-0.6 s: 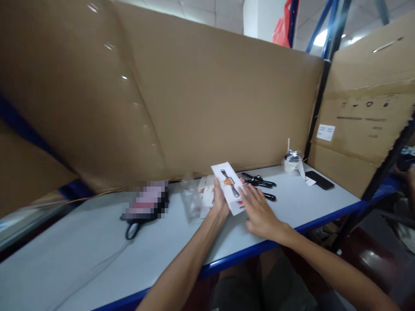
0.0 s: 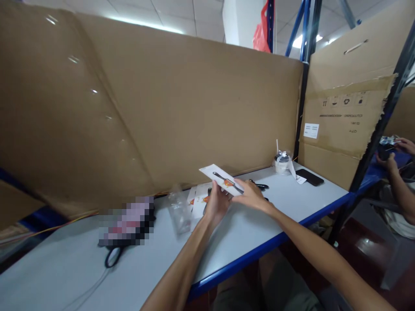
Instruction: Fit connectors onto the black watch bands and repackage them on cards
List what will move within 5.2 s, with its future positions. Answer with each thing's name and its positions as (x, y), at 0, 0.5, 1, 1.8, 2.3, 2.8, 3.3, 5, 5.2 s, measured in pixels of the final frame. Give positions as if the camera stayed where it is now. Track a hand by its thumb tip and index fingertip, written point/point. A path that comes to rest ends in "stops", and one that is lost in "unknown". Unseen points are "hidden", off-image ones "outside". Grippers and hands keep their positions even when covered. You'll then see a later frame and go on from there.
white printed backing card: (224, 181) (275, 178) (268, 177) (274, 180) stops
white printed card with yellow back: (202, 199) (202, 199) (208, 194) (217, 184) (220, 186) (222, 180) (216, 190) (225, 199) (205, 219)
left hand: (217, 180)/(230, 176) (225, 192)/(222, 192) (217, 200)/(206, 194) (211, 180)/(220, 177) (213, 183)/(225, 176) (220, 181)/(225, 177) (217, 186)/(222, 180) (182, 199)/(180, 206) (179, 200)/(179, 206)
right hand: (235, 197)/(232, 181) (282, 187)/(282, 175) (270, 186)/(272, 177) (250, 173)/(248, 176) (234, 187)/(239, 198) (232, 187)/(239, 194) (238, 182)/(240, 192) (232, 195)/(229, 198) (228, 201)/(223, 199)

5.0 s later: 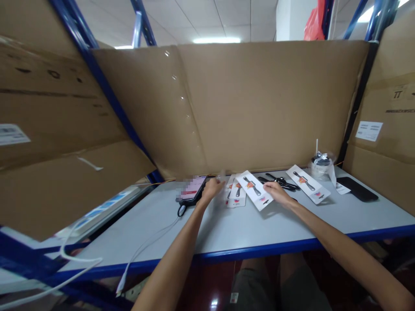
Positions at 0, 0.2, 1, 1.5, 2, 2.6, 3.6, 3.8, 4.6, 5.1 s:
white printed card with yellow back: (254, 190) (236, 202) stops
clear plastic blister shell: (220, 188) (219, 186) (258, 162) (247, 174) (237, 173) (236, 175) (249, 178) (257, 183) (248, 183) (244, 183)
black watch band: (277, 192) (277, 192) (277, 192) (277, 192) (277, 192) (277, 192) (267, 171) (262, 176) (248, 184) (244, 184)
left hand: (224, 183)/(222, 188) (222, 183)/(221, 187) (262, 165)/(263, 167) (238, 166)/(249, 165) (226, 169)/(242, 167) (225, 170)/(239, 167) (240, 172)/(249, 169) (246, 173)/(255, 171) (240, 178)/(249, 175) (235, 179)/(244, 175)
right hand: (262, 189)/(260, 191) (258, 194)/(254, 190) (263, 184)/(262, 181) (256, 191)/(254, 194) (283, 171)/(282, 178) (282, 192)/(291, 195) (274, 179)/(273, 181) (269, 184)/(269, 184) (282, 171)/(281, 176) (286, 184)/(285, 183)

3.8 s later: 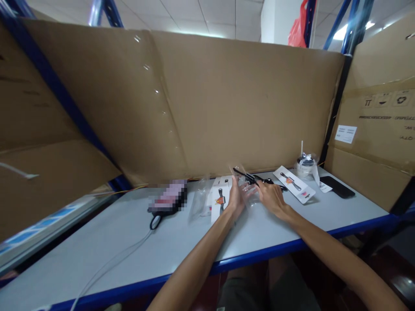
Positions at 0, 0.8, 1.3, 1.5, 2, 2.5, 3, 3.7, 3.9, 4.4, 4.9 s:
white printed card with yellow back: (220, 204) (220, 204) (220, 204) (220, 204) (220, 204) (220, 204) (220, 204) (220, 204) (220, 204) (214, 218) (231, 226)
clear plastic blister shell: (244, 186) (235, 186) (230, 187) (230, 186) stops
black watch band: (250, 178) (236, 188) (230, 188) (230, 187) stops
left hand: (232, 176)/(243, 173) (226, 181)/(236, 178) (220, 183)/(231, 178) (220, 182)/(230, 178) (220, 182)/(230, 179) (218, 181)/(229, 177) (219, 180)/(229, 177) stops
right hand: (257, 186)/(258, 186) (270, 173)/(269, 178) (274, 185)/(273, 185) (275, 187)/(273, 187) (276, 189)/(272, 188) (274, 190)/(271, 189) (272, 190)/(270, 189) (268, 188)/(271, 187) (269, 184)/(270, 184) (227, 251)/(225, 229) (245, 251)/(242, 236)

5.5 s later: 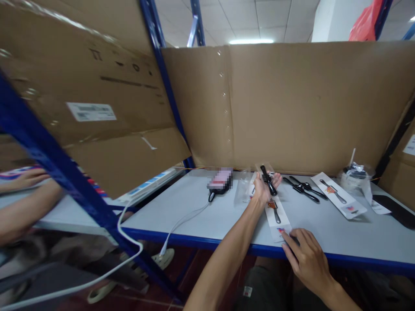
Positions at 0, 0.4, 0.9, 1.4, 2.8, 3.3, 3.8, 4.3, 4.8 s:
white printed card with yellow back: (278, 218) (276, 217) (267, 211) (266, 211) (266, 211) (282, 226) (319, 243) (304, 244) (299, 251)
clear plastic blister shell: (267, 179) (267, 179) (266, 179) (266, 179) (258, 176) (263, 177) stops
black watch band: (268, 180) (267, 180) (266, 180) (266, 180) (259, 177) (264, 177) stops
left hand: (258, 173)/(267, 172) (259, 173)/(267, 172) (257, 173)/(268, 170) (257, 173)/(268, 170) (248, 172)/(260, 167) (253, 171)/(264, 170) stops
right hand: (285, 243)/(279, 231) (282, 249)/(277, 230) (265, 257)/(266, 227) (312, 196)/(306, 197) (283, 210)/(281, 205) (297, 254)/(282, 241) (359, 293)/(336, 270) (339, 300)/(313, 279) outside/(311, 289)

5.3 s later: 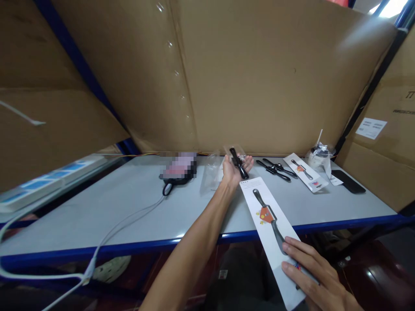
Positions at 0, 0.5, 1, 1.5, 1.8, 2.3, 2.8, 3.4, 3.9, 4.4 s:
white printed card with yellow back: (273, 232) (262, 203) (248, 175) (242, 167) (245, 168) (278, 176) (301, 170) (296, 175) stops
clear plastic blister shell: (211, 175) (211, 175) (211, 175) (211, 175) (211, 175) (211, 175) (211, 175) (211, 175) (211, 175) (220, 169)
left hand: (227, 156)/(239, 154) (230, 157)/(242, 156) (232, 157)/(248, 155) (231, 160)/(244, 155) (235, 158)/(250, 156) (262, 159)/(274, 164) (251, 157)/(262, 161) (262, 168)/(261, 170) (245, 173)/(237, 163) (236, 159)/(232, 158)
right hand: (301, 278)/(280, 267) (282, 228)/(262, 213) (265, 185)/(255, 173) (258, 178)/(249, 159) (264, 179)/(257, 178) (283, 174)/(277, 181) (304, 168)/(306, 173) (299, 166)/(300, 169) (268, 201)/(267, 207) (269, 202)/(266, 205)

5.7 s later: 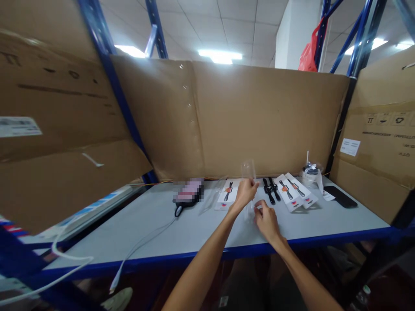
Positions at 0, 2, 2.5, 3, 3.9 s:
black watch band: (268, 190) (263, 187) (247, 184) (244, 186) (272, 172)
clear plastic blister shell: (252, 187) (243, 188) (244, 192) (242, 192) (250, 192)
left hand: (258, 181)/(255, 188) (232, 179)/(245, 178) (235, 179)/(246, 181) (235, 181)/(246, 180) (246, 178)/(259, 180)
right hand: (256, 206)/(254, 206) (265, 193)/(266, 196) (257, 194)/(253, 190) (248, 195)/(247, 193) (282, 158)/(283, 159)

